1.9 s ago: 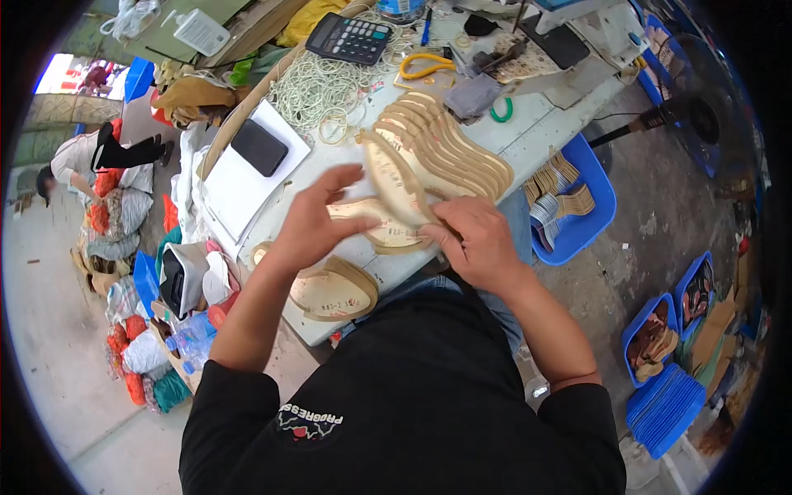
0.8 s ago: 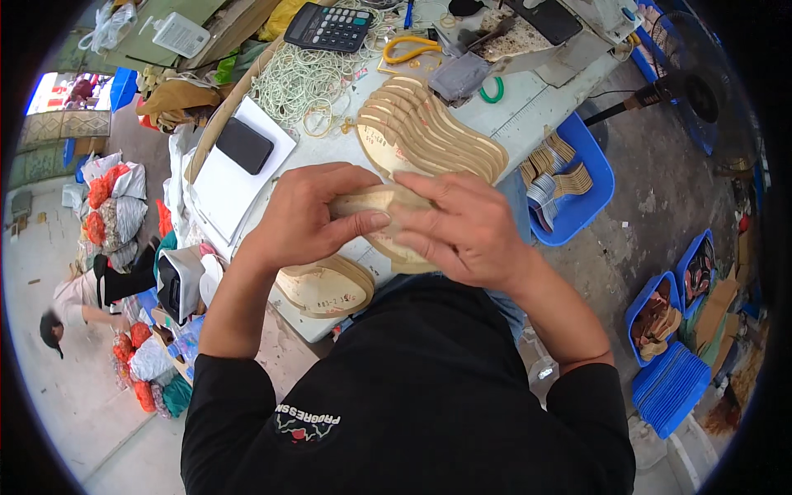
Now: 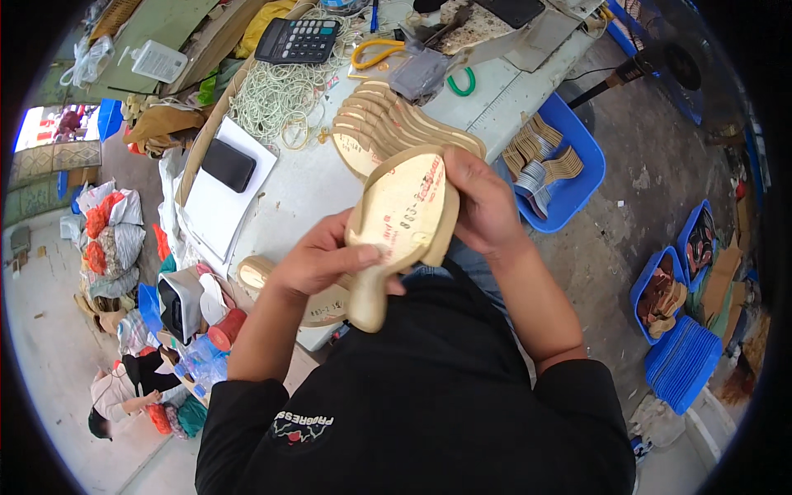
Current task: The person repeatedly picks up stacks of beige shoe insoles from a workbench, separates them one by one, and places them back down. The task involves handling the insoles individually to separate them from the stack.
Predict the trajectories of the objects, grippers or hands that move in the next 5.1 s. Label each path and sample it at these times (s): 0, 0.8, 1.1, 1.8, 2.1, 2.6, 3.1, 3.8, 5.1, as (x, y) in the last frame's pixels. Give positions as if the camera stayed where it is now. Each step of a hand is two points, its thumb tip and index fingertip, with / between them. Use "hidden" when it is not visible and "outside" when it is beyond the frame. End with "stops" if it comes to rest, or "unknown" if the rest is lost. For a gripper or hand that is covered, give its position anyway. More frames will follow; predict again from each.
beige shoe insole: (394, 229) (330, 168) (356, 180) (387, 186) (387, 206) (403, 238) (386, 198) (380, 77) (415, 119)
left hand: (376, 249)/(401, 226) (337, 191)/(342, 172) (350, 204)/(364, 182) (382, 211)/(402, 202) (384, 214)/(391, 213) (374, 237)/(372, 203) (363, 194)/(355, 170) (356, 66)/(359, 59) (415, 113)/(416, 106)
right hand: (452, 148)/(417, 159) (420, 215)/(429, 208) (414, 203)/(418, 208) (423, 195)/(414, 184) (438, 163)/(428, 149) (414, 178)/(409, 211) (426, 216)/(417, 209) (419, 80)/(429, 90) (436, 135)/(431, 162)

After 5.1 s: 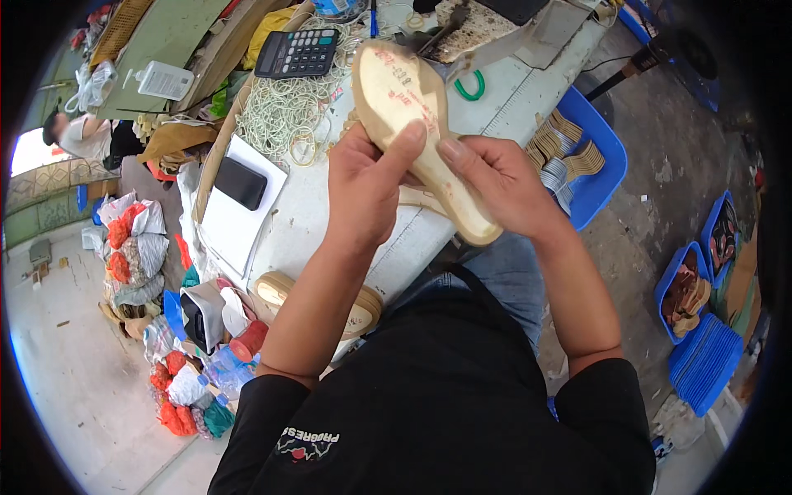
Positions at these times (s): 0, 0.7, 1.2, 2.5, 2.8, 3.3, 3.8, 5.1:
beige shoe insole: (417, 134) (364, 225) (327, 226) (386, 180) stops
beige shoe insole: (324, 309) (324, 309) (324, 309) (342, 270) (360, 257) (367, 259) (346, 245) (361, 203)
stack of beige insoles: (328, 311) (328, 311) (328, 311) (347, 280) stops
left hand: (417, 127)/(419, 117) (380, 255)/(383, 224) (337, 272)/(329, 221) (328, 296)/(322, 254) (362, 257)/(354, 235) (364, 251)/(364, 220) (363, 234)/(351, 217) (359, 208)/(383, 177)
right hand: (442, 148)/(440, 175) (384, 241)/(382, 209) (369, 261)/(365, 221) (381, 262)/(382, 200) (409, 254)/(405, 228) (385, 200)/(389, 206) (395, 238)/(384, 216) (404, 212)/(399, 207)

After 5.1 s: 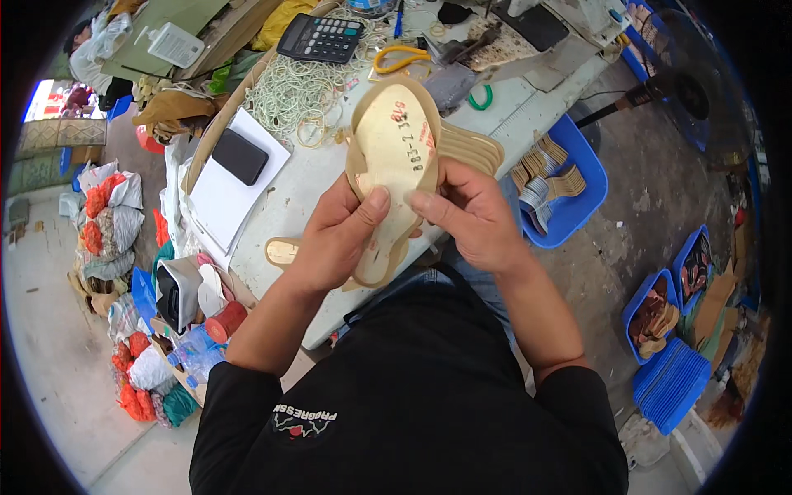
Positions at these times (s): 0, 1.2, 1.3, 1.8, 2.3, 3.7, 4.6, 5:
beige shoe insole: (391, 179) (421, 132) (430, 107) (403, 84) (399, 132) (383, 179) (431, 187) (431, 187)
beige shoe insole: (324, 262) (324, 262) (324, 262) (324, 262) (324, 262) (342, 259) (356, 241) (375, 219)
left hand: (380, 187)/(400, 164) (396, 115)/(385, 109) (408, 94)/(397, 91) (371, 68)/(372, 72) (382, 117)/(388, 124) (315, 278)/(318, 247) (371, 245)/(368, 211) (381, 216)/(393, 205)
right hand: (422, 196)/(415, 192) (472, 136)/(457, 135) (481, 116)/(467, 112) (438, 80)/(467, 96) (442, 75)/(470, 95) (388, 226)/(396, 196) (397, 237)/(394, 227) (415, 195)/(400, 189)

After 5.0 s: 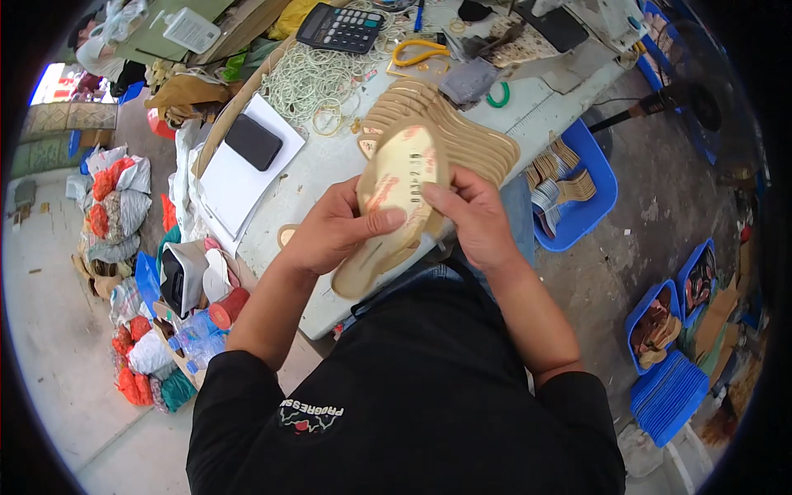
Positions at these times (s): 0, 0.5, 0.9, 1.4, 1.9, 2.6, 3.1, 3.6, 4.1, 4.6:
beige shoe insole: (394, 204) (402, 172) (398, 174) (434, 156) (430, 79) (419, 122) (458, 119) (409, 161) (432, 212) (412, 173)
beige shoe insole: (390, 257) (390, 257) (390, 257) (390, 257) (390, 257) (390, 257) (390, 257) (390, 257) (390, 257) (358, 243)
left hand: (398, 203)/(409, 194) (409, 197)/(413, 181) (393, 169)/(413, 160) (411, 149)/(393, 149) (413, 58)/(407, 60) (402, 111)/(407, 119) (452, 95)/(461, 99) (401, 165)/(408, 144) (419, 218)/(426, 185) (338, 268)/(340, 227)
right hand: (433, 185)/(418, 179) (436, 220)/(452, 234) (439, 213)/(447, 200) (481, 150)/(469, 149) (477, 82)/(478, 88) (462, 68)/(488, 93) (486, 129)/(471, 154) (438, 189)/(442, 170) (424, 231)/(426, 192) (437, 201)/(443, 172)

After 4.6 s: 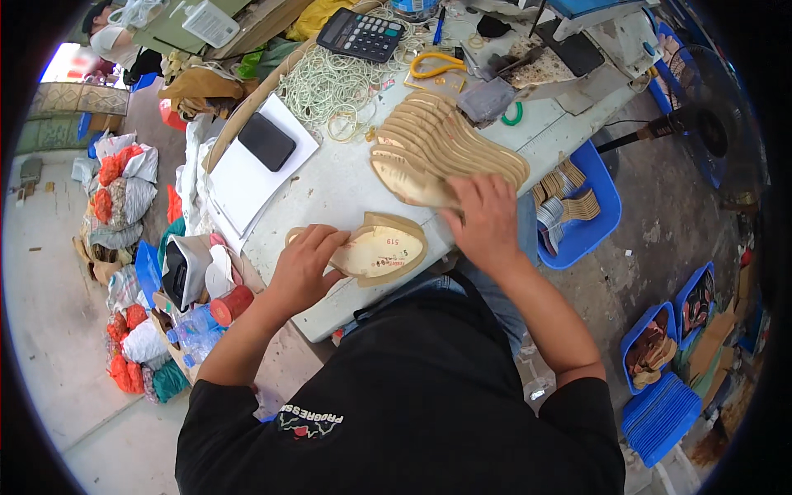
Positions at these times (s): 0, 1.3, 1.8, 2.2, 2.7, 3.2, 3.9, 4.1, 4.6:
beige shoe insole: (365, 251) (420, 199) (414, 188) (414, 166) (432, 185) (450, 163) (433, 90) (425, 106) (441, 143)
left hand: (344, 274)/(348, 234) (406, 213)/(408, 203) (420, 209)/(432, 197) (415, 199)/(428, 191) (426, 197)/(444, 185) (424, 154)/(406, 152) (408, 73)/(404, 76) (401, 90)/(402, 95) (429, 132)/(434, 135)
right hand: (445, 215)/(454, 187) (462, 207)/(464, 179) (452, 226)/(458, 243) (433, 252)/(444, 233) (450, 212)/(446, 203) (499, 157)/(482, 151) (474, 90)/(501, 111) (474, 85)/(504, 111) (482, 84)/(504, 111)

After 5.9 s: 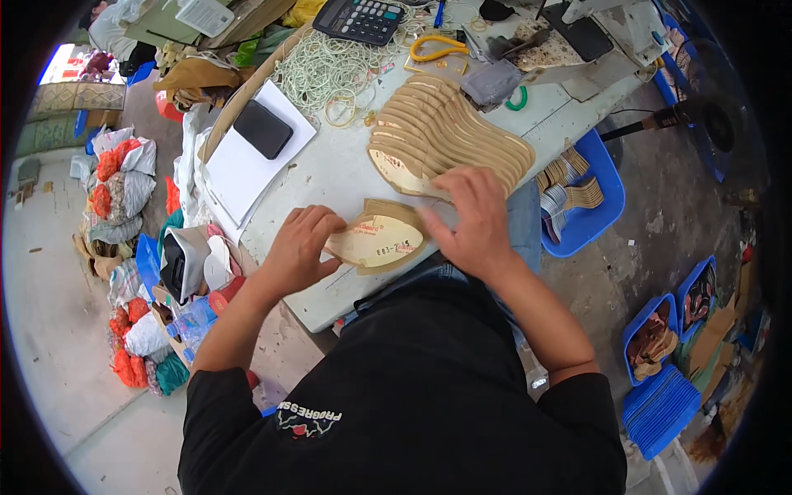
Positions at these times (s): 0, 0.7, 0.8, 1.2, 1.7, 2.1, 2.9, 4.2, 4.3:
beige shoe insole: (423, 181) (408, 174) stops
beige shoe insole: (369, 241) (402, 239) (399, 234) (420, 199) (416, 186) (437, 166) (471, 133) (475, 134) (483, 134)
left hand: (335, 259)/(341, 229) (389, 246)/(394, 209) (393, 242)/(397, 207) (398, 210)/(394, 197) (408, 188)/(423, 180) (437, 204)/(434, 184) (435, 118)/(416, 118) (451, 120)/(458, 127) (462, 114)/(471, 119)
right hand: (429, 212)/(440, 182) (423, 196)/(425, 202) (431, 202)/(432, 201) (467, 194)/(473, 179) (448, 206)/(454, 229) (452, 227)/(467, 226) (513, 137)/(498, 136) (497, 72)/(512, 103) (503, 89)/(505, 116)

